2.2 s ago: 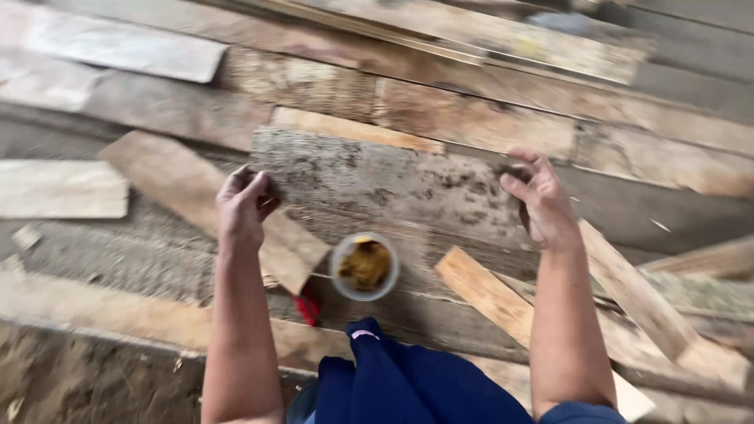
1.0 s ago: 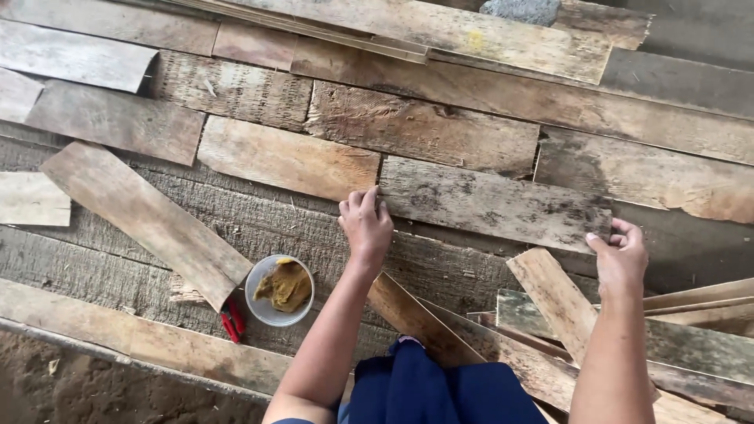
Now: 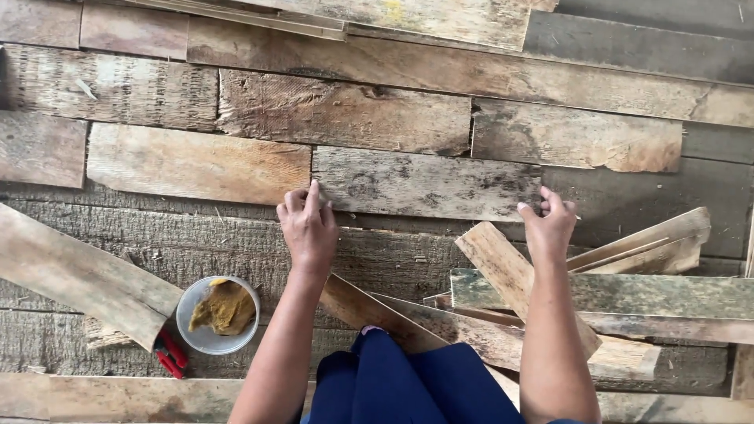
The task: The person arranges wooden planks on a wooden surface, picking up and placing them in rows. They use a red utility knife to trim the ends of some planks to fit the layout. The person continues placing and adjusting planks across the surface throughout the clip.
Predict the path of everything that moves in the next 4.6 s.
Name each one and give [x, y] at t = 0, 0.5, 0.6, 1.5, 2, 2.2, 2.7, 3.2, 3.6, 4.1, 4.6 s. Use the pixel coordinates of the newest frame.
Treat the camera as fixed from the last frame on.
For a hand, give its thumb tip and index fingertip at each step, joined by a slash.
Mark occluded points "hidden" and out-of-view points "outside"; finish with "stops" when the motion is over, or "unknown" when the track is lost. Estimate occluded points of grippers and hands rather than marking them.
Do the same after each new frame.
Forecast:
long brown plank: [71, 271] [71, 271] [71, 271] [48, 242] outside outside outside outside outside [23, 253] outside
pale cream plank with chipped end: outside outside outside outside outside outside outside outside outside [110, 295] [43, 314]
red utility knife: [170, 355] [170, 355] [170, 355] [170, 355] [170, 355] [170, 355] [170, 355] [170, 355] [170, 355] [154, 336] [177, 351]
left hand: [328, 206]/[316, 183] [328, 207]/[315, 184] [305, 209]/[291, 186] [80, 277]/[12, 289] outside outside outside outside outside [111, 347]/[114, 335] [69, 377]/[86, 362]
right hand: [521, 210]/[543, 193] [523, 208]/[551, 188] [540, 204]/[563, 185] [171, 342]/[122, 312] [115, 310]/[85, 278] [86, 312]/[67, 285] outside outside/[16, 256] [2, 389]/[6, 350] [181, 383]/[155, 314] [170, 386]/[188, 358]

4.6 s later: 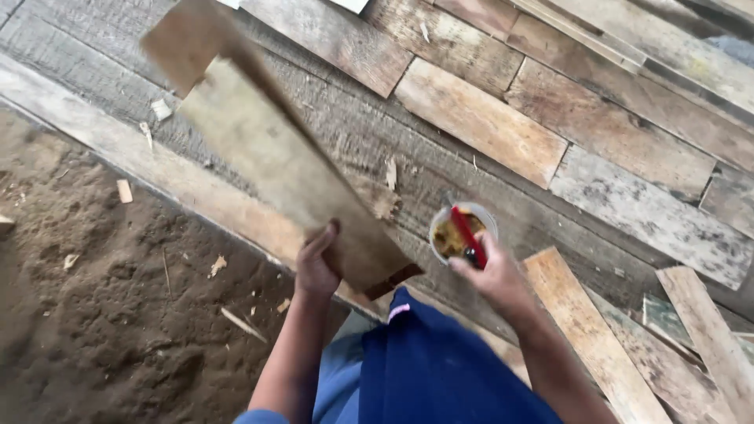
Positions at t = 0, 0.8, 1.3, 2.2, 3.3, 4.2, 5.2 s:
long brown plank: [265, 94] [473, 86] [460, 93] [460, 93] [460, 93] [466, 53] [629, 191]
pale cream plank with chipped end: [295, 177] [428, 137] [423, 148] [423, 148] [423, 148] [410, 126] [578, 294]
red utility knife: [468, 237] [463, 132] [358, 50] [341, 55] [334, 51] [448, 137] [649, 347]
left hand: [332, 227]/[337, 223] [332, 72]/[326, 54] outside [249, 9]/outside [248, 6]/outside [373, 135]/[377, 105] [581, 343]/[568, 320]
right hand: [447, 262]/[463, 248] [425, 159]/[442, 159] [345, 67]/[369, 50] [331, 75]/[356, 55] [324, 65]/[357, 52] [426, 145]/[443, 148] [594, 358]/[614, 356]

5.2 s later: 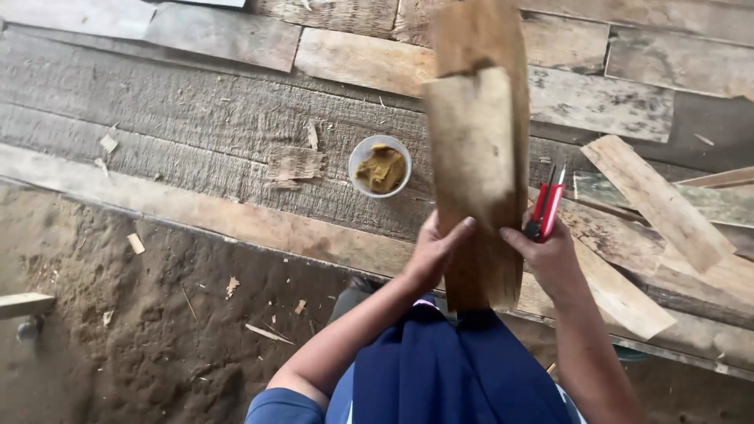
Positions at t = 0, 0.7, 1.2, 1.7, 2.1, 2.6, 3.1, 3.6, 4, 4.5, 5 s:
long brown plank: [501, 77] [476, 112] [533, 109] [543, 120] [537, 119] [603, 70] [608, 114] [720, 264] [723, 182] outside outside
pale cream plank with chipped end: [478, 183] [460, 234] [523, 230] [534, 237] [531, 235] [580, 187] [603, 195] [606, 204] outside [590, 151] [518, 186]
red utility knife: [547, 207] [601, 307] [744, 206] [667, 175] [669, 200] [728, 204] outside outside outside [728, 204] outside
thin tan wood strips: [719, 180] [719, 180] [719, 180] outside outside outside outside stops
greenish mottled plank: [701, 204] [701, 204] [701, 204] [701, 204] outside outside [750, 267] stops
left hand: [479, 221]/[469, 206] [461, 269]/[459, 253] [550, 251]/[532, 231] [556, 250]/[540, 239] [555, 247]/[541, 235] [663, 214]/[635, 200] [662, 224]/[644, 213] [685, 227]/[681, 238] outside [676, 139]/[660, 120] [597, 181]/[555, 172]
right hand: [504, 234]/[523, 228] [559, 308]/[580, 319] [724, 225]/[744, 221] [673, 197]/[670, 185] [662, 226]/[664, 223] [722, 228]/[718, 220] outside outside outside [726, 221]/[718, 210] outside

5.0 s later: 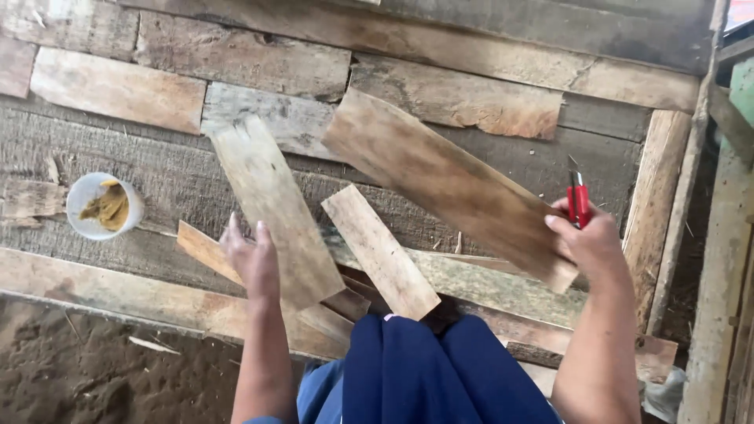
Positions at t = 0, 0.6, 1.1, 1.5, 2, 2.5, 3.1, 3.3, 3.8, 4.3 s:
long brown plank: [448, 188] [509, 158] [522, 155] [539, 165] [529, 159] [539, 162] [521, 157] [517, 159] [527, 161] [527, 161]
red utility knife: [577, 200] [581, 225] [538, 219] [544, 208] [533, 207] [543, 211] [502, 155] [503, 158] [536, 164] [676, 222]
left hand: [264, 224]/[233, 213] [376, 159]/[378, 152] [405, 140]/[406, 133] [391, 143]/[393, 122] [426, 165]/[425, 135] [429, 168]/[427, 137] [430, 168]/[427, 136] [431, 169]/[428, 136] [430, 167]/[435, 131] [541, 187]/[552, 149]
right hand: [548, 223]/[549, 223] [543, 216]/[546, 219] [520, 198]/[521, 212] [528, 191]/[533, 195] [517, 189]/[526, 193] [530, 192]/[528, 199] [491, 168]/[506, 134] [492, 169]/[506, 135] [520, 172]/[538, 153] [643, 217]/[659, 210]

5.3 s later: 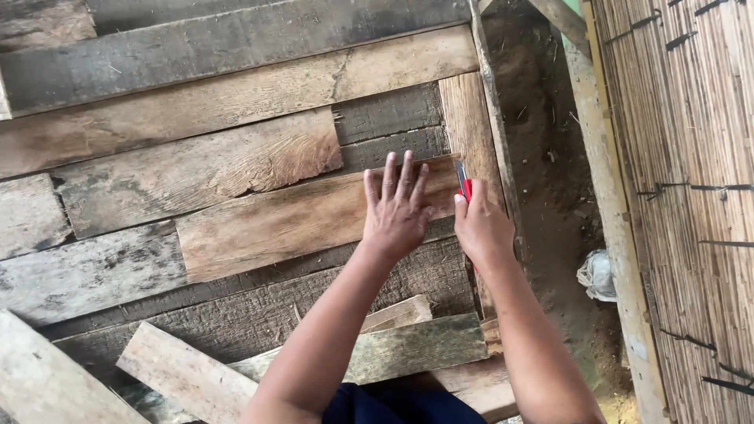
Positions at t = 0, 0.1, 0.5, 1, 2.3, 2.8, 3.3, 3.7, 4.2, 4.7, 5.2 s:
red utility knife: [464, 187] [461, 186] [460, 182] [459, 177] [464, 176] [465, 203] [479, 219] [484, 251] [489, 297] [469, 222] [477, 222]
right hand: [457, 199]/[466, 191] [455, 197]/[464, 187] [454, 198]/[463, 180] [454, 192]/[464, 185] [458, 185]/[467, 186] [455, 177]/[464, 177] [451, 180]/[463, 178] [458, 208]/[470, 205] [466, 249]/[477, 250] [454, 182]/[464, 181] [453, 173]/[462, 172]

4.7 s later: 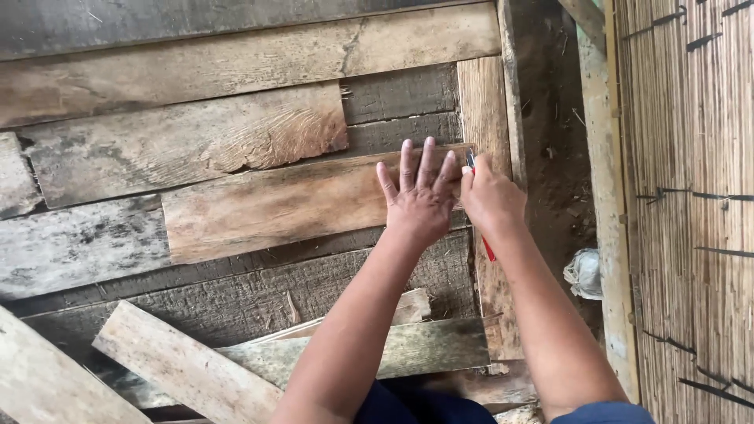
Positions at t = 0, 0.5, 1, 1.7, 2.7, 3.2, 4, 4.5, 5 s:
red utility knife: [481, 218] [487, 218] [487, 267] hidden [464, 279] [464, 279] [469, 264] [495, 216] [470, 159]
right hand: [465, 174]/[474, 173] [464, 164]/[472, 163] [468, 206]/[479, 198] [442, 275]/[449, 261] [464, 175]/[465, 162] [471, 155]/[484, 140] [470, 265]/[466, 256] [482, 182]/[484, 189] [466, 167]/[475, 168]

